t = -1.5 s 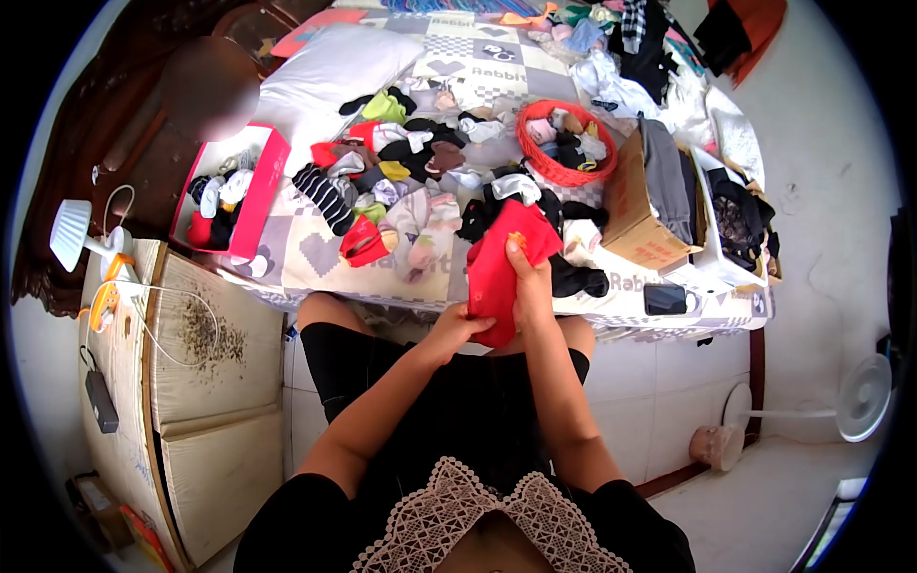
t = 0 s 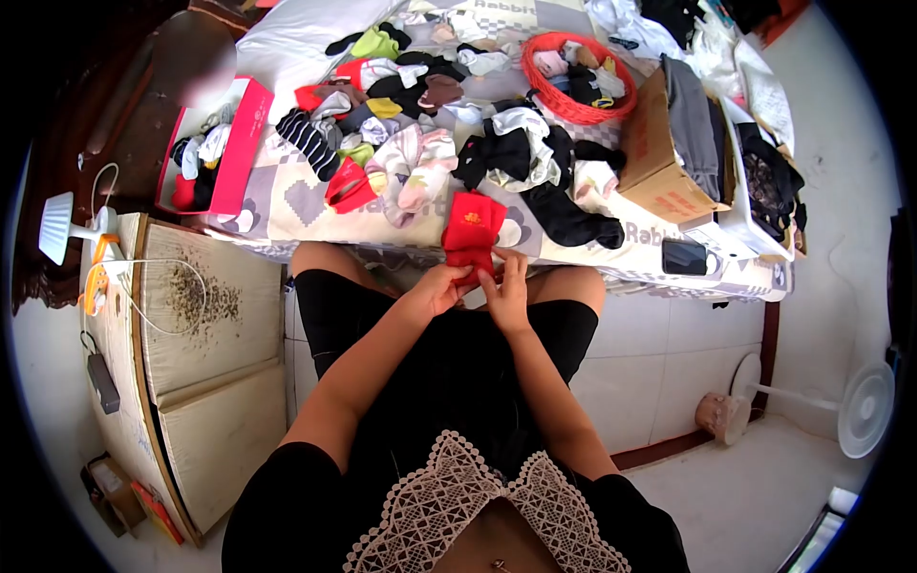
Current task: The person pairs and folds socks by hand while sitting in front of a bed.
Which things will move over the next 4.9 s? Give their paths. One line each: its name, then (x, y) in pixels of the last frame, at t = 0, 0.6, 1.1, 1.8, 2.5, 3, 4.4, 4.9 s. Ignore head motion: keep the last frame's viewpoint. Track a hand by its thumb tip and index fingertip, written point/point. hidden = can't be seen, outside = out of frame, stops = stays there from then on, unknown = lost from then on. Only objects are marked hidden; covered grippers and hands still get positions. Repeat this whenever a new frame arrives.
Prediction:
pair of red socks with gold emblem: (471, 239) (469, 245) (473, 248) (479, 248) (495, 250) (484, 242) (460, 256) (374, 198)
left hand: (471, 263)/(478, 259) (466, 257)/(480, 257) (474, 256)/(485, 249) (481, 263)/(485, 243) (488, 250)/(489, 256) (470, 257)/(464, 249) (449, 243)/(460, 249) (395, 212)/(396, 211)
right hand: (484, 270)/(496, 257) (480, 284)/(485, 275) (489, 281)/(495, 257) (496, 256)/(497, 264) (497, 252)/(495, 235) (476, 257)/(478, 240) (476, 258)/(465, 243) (465, 226)/(456, 224)

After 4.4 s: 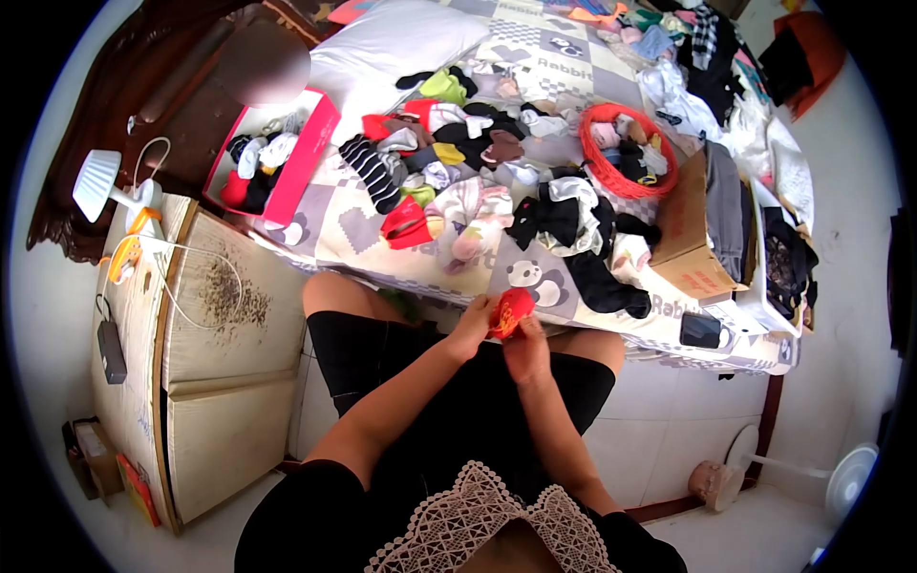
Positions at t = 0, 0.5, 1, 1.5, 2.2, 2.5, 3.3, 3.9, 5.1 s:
pair of red socks with gold emblem: (510, 311) (445, 246) (233, 191) stops
lime green sock: (443, 87) (443, 87) (443, 87) (443, 87) (443, 87) (443, 87) (447, 135) (391, 214) (443, 204)
lime green sock: (418, 193) (418, 193) (418, 193) (418, 193) (418, 193) (418, 193) (418, 193) (518, 181) (481, 262)
red sock with cream trim: (407, 223) (407, 223) (407, 223) (412, 191) (485, 188) stops
black sock with white stripes: (370, 172) (370, 172) (370, 172) (367, 157) (432, 185) stops
left hand: (499, 296)/(506, 303) (456, 261)/(455, 259) (358, 189)/(327, 155) (413, 191)/(408, 176) (461, 116)/(453, 100) (470, 115)/(461, 106) (422, 114)/(430, 113) (355, 200)/(364, 188) (417, 215)/(419, 189)
right hand: (524, 315)/(515, 299) (517, 284)/(507, 279) (506, 252)/(505, 247) (511, 251)/(511, 241) (510, 254)/(513, 241) (509, 254)/(513, 244) (509, 253)/(515, 244) (526, 184)/(527, 171) (468, 206)/(463, 205)

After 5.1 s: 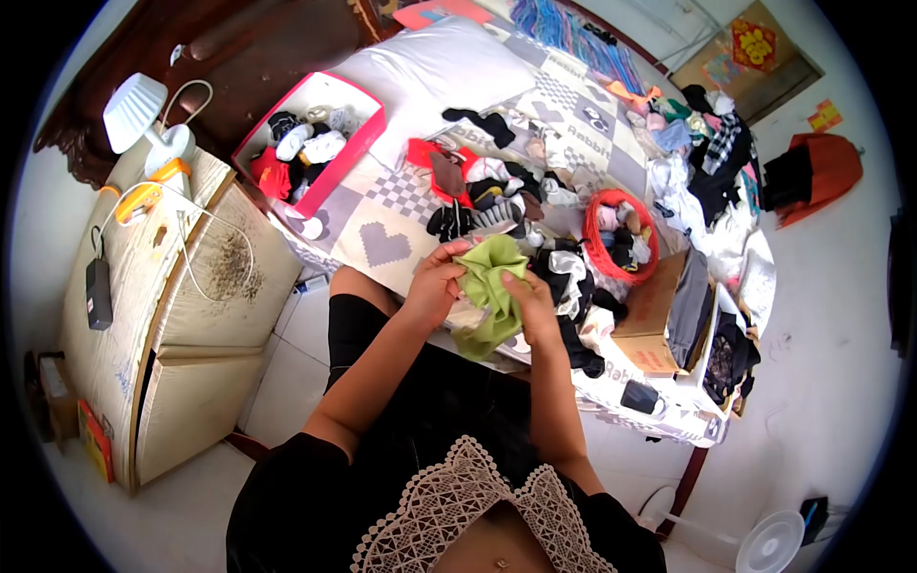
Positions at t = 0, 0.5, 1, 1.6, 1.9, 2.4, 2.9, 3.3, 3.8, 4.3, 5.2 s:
lime green sock: (484, 266) (496, 263) (450, 251) (479, 260) (493, 263) (481, 260) (482, 261) (501, 278) (483, 260) (492, 270) (482, 260)
lime green sock: (494, 315) (518, 315) (527, 305) (517, 295) (505, 282) (511, 282) (518, 288) (515, 292) (522, 280) (516, 266) (531, 288)
left hand: (461, 269)/(467, 246) (482, 268)/(477, 254) (428, 228)/(438, 229) (490, 266)/(490, 260) (508, 273)/(501, 259) (495, 267)/(494, 255) (491, 254)/(492, 251) (517, 284)/(515, 268) (504, 261)/(497, 255) (515, 262)/(516, 253) (480, 225)/(494, 236)
right hand: (505, 275)/(497, 271) (548, 267)/(533, 258) (600, 272)/(562, 264) (565, 255)/(528, 255) (529, 268)/(533, 243) (549, 271)/(545, 274) (553, 273)/(549, 276) (533, 272)/(529, 275) (561, 269)/(557, 274) (522, 285)/(542, 259) (557, 267)/(558, 253)

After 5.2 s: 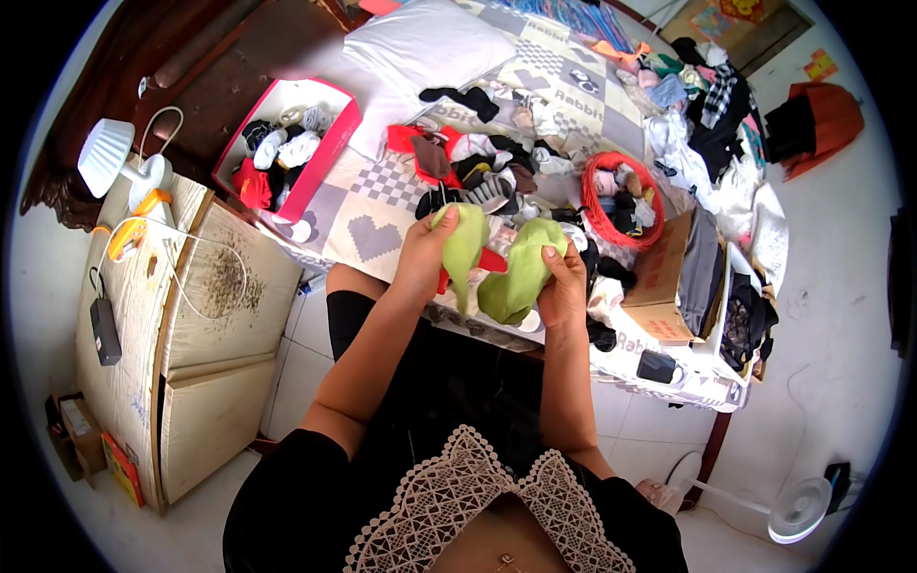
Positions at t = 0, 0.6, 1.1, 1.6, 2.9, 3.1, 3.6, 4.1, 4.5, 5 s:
lime green sock: (460, 248) (487, 243) (488, 255) (478, 261) (458, 269) (451, 259) (454, 249) (479, 275) (481, 271) (527, 244)
lime green sock: (523, 268) (505, 250) (500, 271) (500, 267) (469, 275) (465, 264) (464, 255) (486, 278) (490, 273) (534, 246)
left hand: (454, 210)/(473, 219) (495, 223)/(509, 221) (494, 240)/(497, 237) (485, 225)/(492, 231) (433, 202)/(463, 207) (420, 200)/(451, 199) (428, 203)/(464, 194) (479, 229)/(458, 200) (483, 232)/(488, 226) (506, 267)/(494, 251)
right hand: (545, 246)/(546, 229) (545, 248)/(512, 237) (506, 257)/(513, 254) (504, 264)/(510, 262) (484, 302)/(478, 274) (480, 289)/(481, 270) (493, 286)/(504, 261) (504, 262)/(506, 259) (500, 260)/(498, 250) (557, 248)/(542, 237)

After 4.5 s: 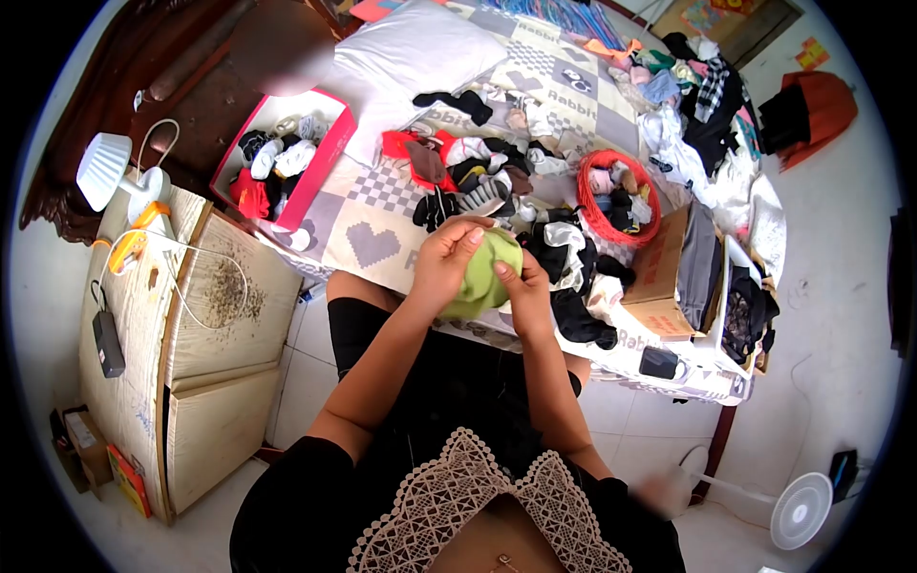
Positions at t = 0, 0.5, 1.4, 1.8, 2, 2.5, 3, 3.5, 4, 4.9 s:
lime green sock: (479, 274) (523, 245) (507, 265) (521, 256) (504, 256) (481, 267) (484, 262) (480, 262) (478, 250) (494, 259)
lime green sock: (487, 275) (531, 246) (513, 263) (528, 257) (510, 257) (485, 269) (488, 263) (484, 264) (484, 252) (498, 262)
left hand: (479, 234)/(483, 229) (503, 268)/(490, 253) (509, 264)/(504, 237) (474, 292)/(458, 281) (486, 288)/(490, 311) (480, 283)/(493, 262) (488, 291)/(501, 263) (471, 286)/(493, 252) (488, 280)/(499, 255) (499, 283)/(514, 274)
right hand: (497, 262)/(495, 252) (553, 248)/(538, 237) (524, 259)/(530, 251) (557, 249)/(560, 244) (516, 264)/(521, 249) (495, 316)/(488, 302) (510, 270)/(517, 265) (494, 301)/(497, 276) (498, 281)/(512, 271) (516, 286)/(527, 274)

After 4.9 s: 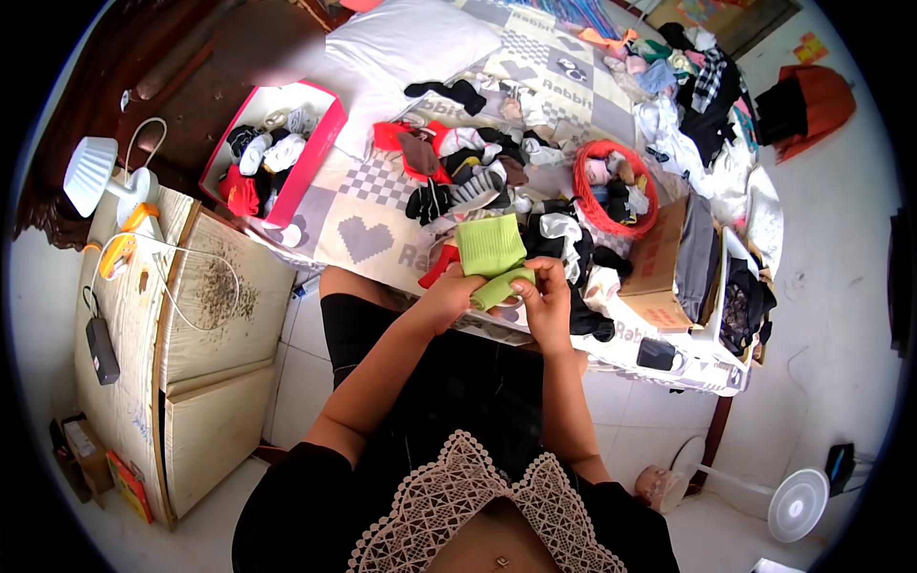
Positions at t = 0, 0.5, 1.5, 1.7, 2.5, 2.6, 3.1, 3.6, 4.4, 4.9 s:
lime green sock: (490, 255) (490, 254) (512, 262) (510, 264) (475, 297) (470, 304) (490, 264) (280, 112) stops
lime green sock: (494, 258) (495, 255) (515, 262) (514, 264) (478, 300) (473, 305) (493, 264) (282, 114) stops
red sock with cream trim: (440, 265) (440, 265) (440, 265) (440, 265) (440, 265) (440, 265) (440, 265) (440, 265) (535, 270) (523, 273)
left hand: (495, 279)/(511, 269) (504, 269)/(500, 250) (499, 277)/(494, 271) (492, 267)/(495, 270) (461, 245)/(467, 251) (471, 255)/(475, 261) (493, 282)/(484, 266) (358, 156)/(342, 138) (414, 234)/(393, 200) (449, 271)/(423, 223)
right hand: (513, 282)/(524, 269) (534, 265)/(540, 247) (501, 277)/(504, 250) (507, 273)/(507, 259) (492, 289)/(466, 288) (486, 306)/(456, 298) (505, 279)/(496, 270) (496, 295)/(489, 290) (508, 287)/(540, 270) (489, 297)/(506, 278)

